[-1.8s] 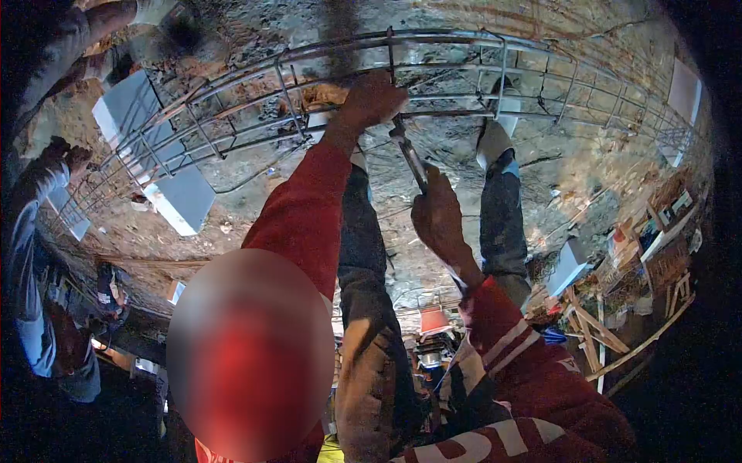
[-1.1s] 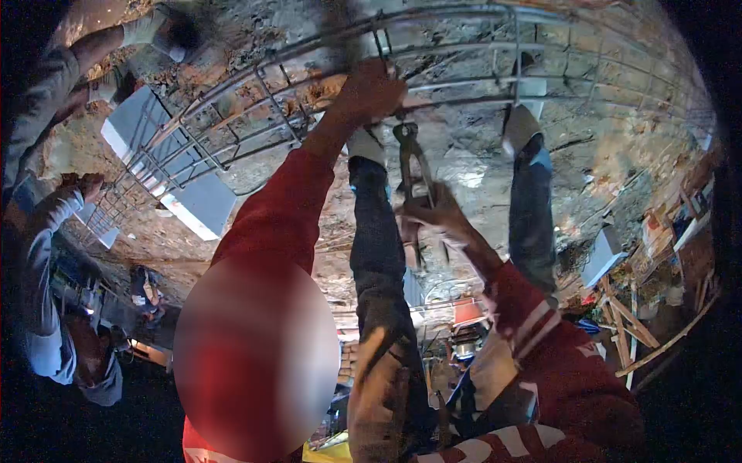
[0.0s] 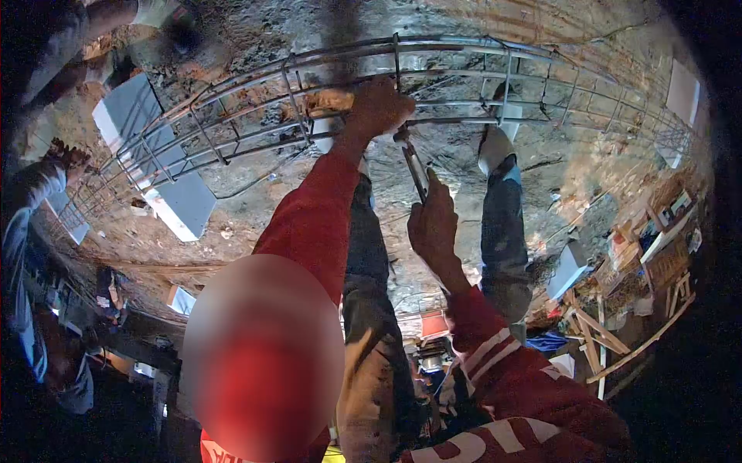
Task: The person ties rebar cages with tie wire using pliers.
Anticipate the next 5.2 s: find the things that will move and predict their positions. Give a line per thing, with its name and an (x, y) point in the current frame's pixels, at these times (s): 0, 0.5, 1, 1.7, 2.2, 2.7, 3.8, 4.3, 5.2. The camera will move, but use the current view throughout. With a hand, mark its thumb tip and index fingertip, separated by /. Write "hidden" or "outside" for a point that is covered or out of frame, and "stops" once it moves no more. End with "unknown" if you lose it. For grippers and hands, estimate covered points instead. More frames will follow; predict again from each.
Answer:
long steel tying pliers: (415, 169) (406, 160) (415, 195) (420, 182) (413, 160) (422, 184) (536, 116) (510, 97) (510, 97)
thin tie wire: hidden hidden hidden hidden hidden hidden (362, 215) (362, 221) (313, 146)
left hand: (403, 109)/(402, 103) (391, 107)/(383, 104) (412, 147)/(394, 147) (440, 149)/(446, 147) (422, 136)/(411, 152) (419, 164)/(406, 164) (376, 230)/(380, 221) (356, 208)/(362, 202) (306, 126)/(303, 116)
right hand: (419, 207)/(433, 175) (400, 176)/(408, 170) (407, 230)/(401, 213) (404, 200)/(415, 207) (438, 228)/(432, 202) (417, 247)/(400, 235) (556, 128)/(561, 115) (371, 245)/(370, 236) (315, 160)/(319, 156)

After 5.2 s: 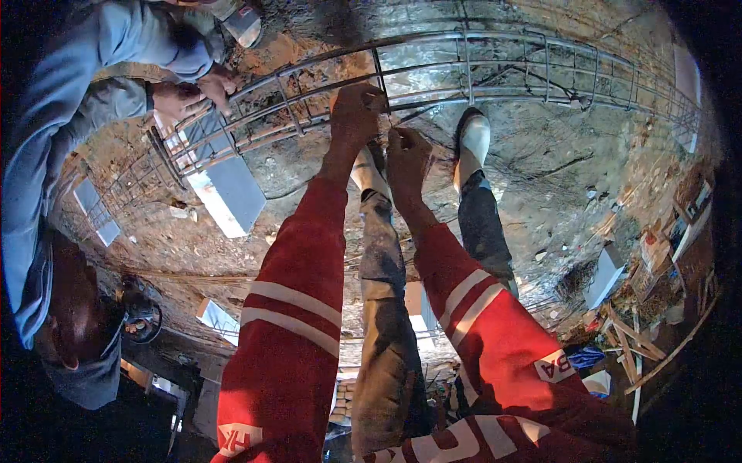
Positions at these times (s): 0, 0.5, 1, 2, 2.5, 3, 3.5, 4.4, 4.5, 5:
long steel tying pliers: (547, 83) (547, 83) (547, 83) (547, 83) (547, 83) (547, 83) (547, 83) (547, 83) (547, 83) (611, 123)
thin tie wire: (390, 120) (395, 110) (390, 103) (391, 126) (390, 122) stops
left hand: (384, 102)/(379, 95) (388, 114)/(381, 109) (389, 113)/(382, 111) (388, 115)/(381, 112) (382, 119)/(391, 115) (374, 129)/(386, 117) (385, 121)/(385, 121) (375, 116)/(382, 119) (372, 114)/(385, 122) (393, 122)/(386, 124)
right hand: (393, 131)/(394, 130) (404, 115)/(413, 118) (392, 92)/(395, 91) (392, 141)/(397, 132) (376, 128)/(382, 126) (370, 122)/(371, 114) (394, 105)/(400, 98) (508, 131)/(530, 129) (558, 121)/(586, 125) (634, 121)/(635, 114)

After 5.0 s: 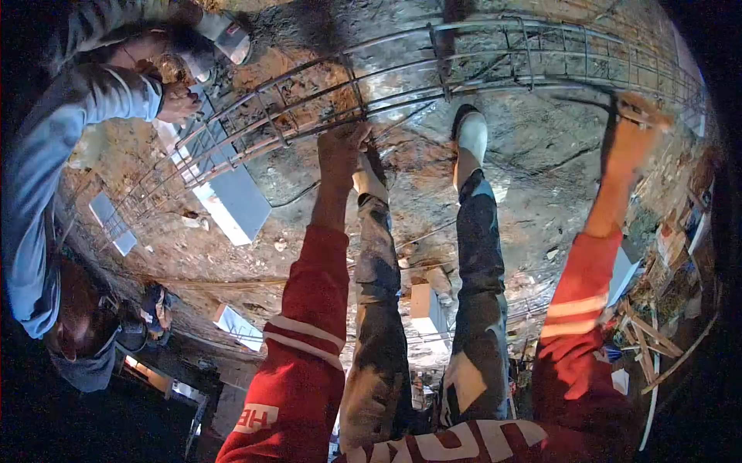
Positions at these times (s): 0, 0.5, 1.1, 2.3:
long steel tying pliers: (603, 106) (412, 203) (392, 169) (386, 160)
left hand: (370, 128)/(367, 129) (374, 92)/(356, 102) (382, 96)/(363, 108) (365, 96)/(351, 98)
right hand: (629, 101)/(630, 93) (386, 183)/(380, 159) (369, 171)/(378, 168) (382, 176)/(387, 161)

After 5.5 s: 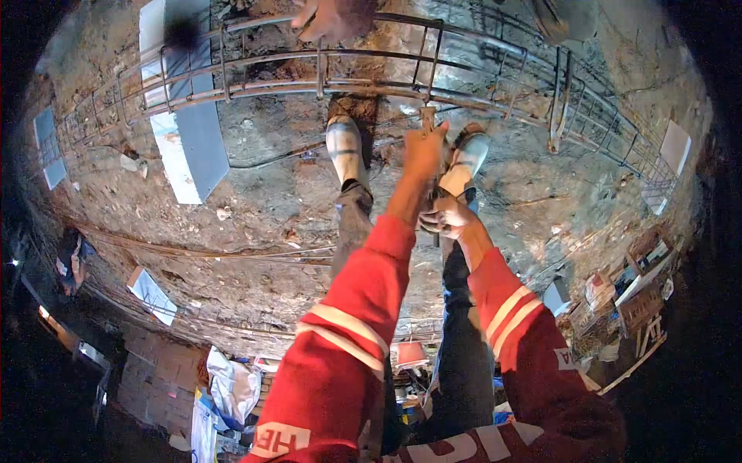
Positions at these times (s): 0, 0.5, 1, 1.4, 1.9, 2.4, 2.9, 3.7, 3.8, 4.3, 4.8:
long steel tying pliers: (432, 168) (439, 175) (441, 173) (438, 172) (441, 168) (437, 164) (435, 165) (437, 136) (433, 124) (440, 192) (120, 206)
left hand: (444, 126)/(434, 146) (454, 124)/(444, 142) (460, 142)/(421, 141) (444, 139)/(438, 142) (445, 131)/(443, 134) (442, 132)/(440, 132) (443, 132)/(444, 133) (446, 126)/(431, 135) (453, 126)/(437, 138) (425, 194)/(422, 185) (136, 182)/(139, 186)
right hand: (428, 202)/(422, 211) (428, 202)/(420, 199) (436, 206)/(435, 198) (430, 199)/(430, 188) (427, 183)/(428, 183) (420, 179)/(426, 177) (411, 180)/(419, 188) (454, 175)/(434, 194) (456, 175)/(438, 194) (441, 229)/(435, 224) (209, 196)/(203, 175)

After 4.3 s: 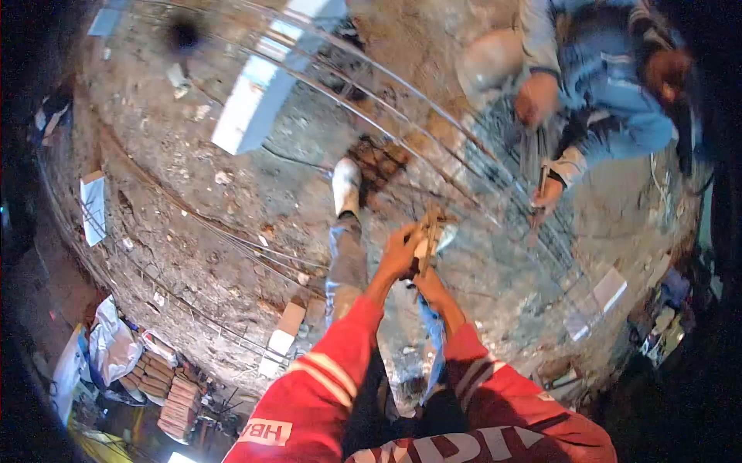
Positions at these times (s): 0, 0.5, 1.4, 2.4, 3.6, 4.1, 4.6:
long steel tying pliers: (428, 241) (270, 108) hidden hidden (321, 88) stops
thin tie wire: hidden (322, 138) hidden hidden hidden hidden (408, 284)
left hand: (423, 235)/(419, 231) (271, 97)/(266, 102) (310, 196)/(306, 185) (365, 325)/(367, 318) (185, 270)/(207, 306) (189, 229)/(184, 219) (396, 294)/(416, 268)
right hand: (412, 270)/(408, 265) (331, 152)/(333, 137) (417, 302)/(417, 301) (448, 304)/(450, 300) (457, 269)/(459, 262) (499, 329)/(508, 316) (390, 294)/(399, 284)

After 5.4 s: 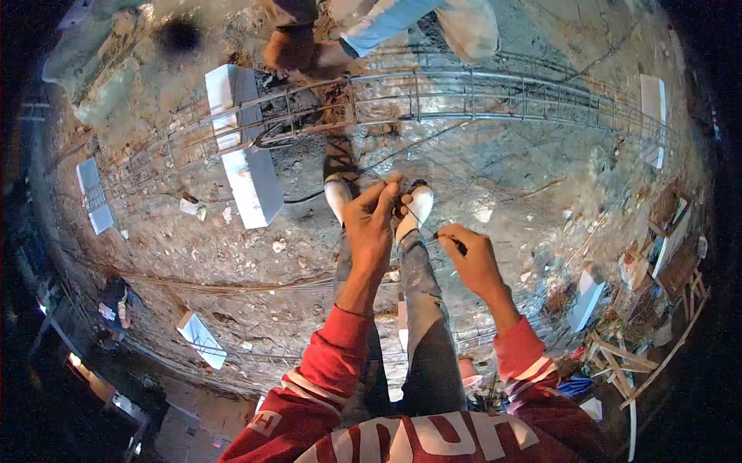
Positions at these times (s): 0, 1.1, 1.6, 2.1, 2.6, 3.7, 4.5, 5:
thin tie wire: (417, 220) (350, 144) (351, 125) (363, 123) (361, 116) hidden hidden hidden
left hand: (395, 185)/(399, 179) (332, 121)/(326, 115) (348, 117)/(345, 111) (356, 129)/(350, 119) (358, 125)/(358, 118) (359, 132)/(359, 118) (361, 139)/(330, 129) (349, 144)/(341, 143)
right hand: (443, 245)/(441, 235) (358, 155)/(358, 153) (356, 128)/(353, 130) (371, 126)/(378, 132) (371, 109)/(383, 105) (414, 132)/(418, 120) (465, 133)/(461, 124) (429, 116)/(428, 110)

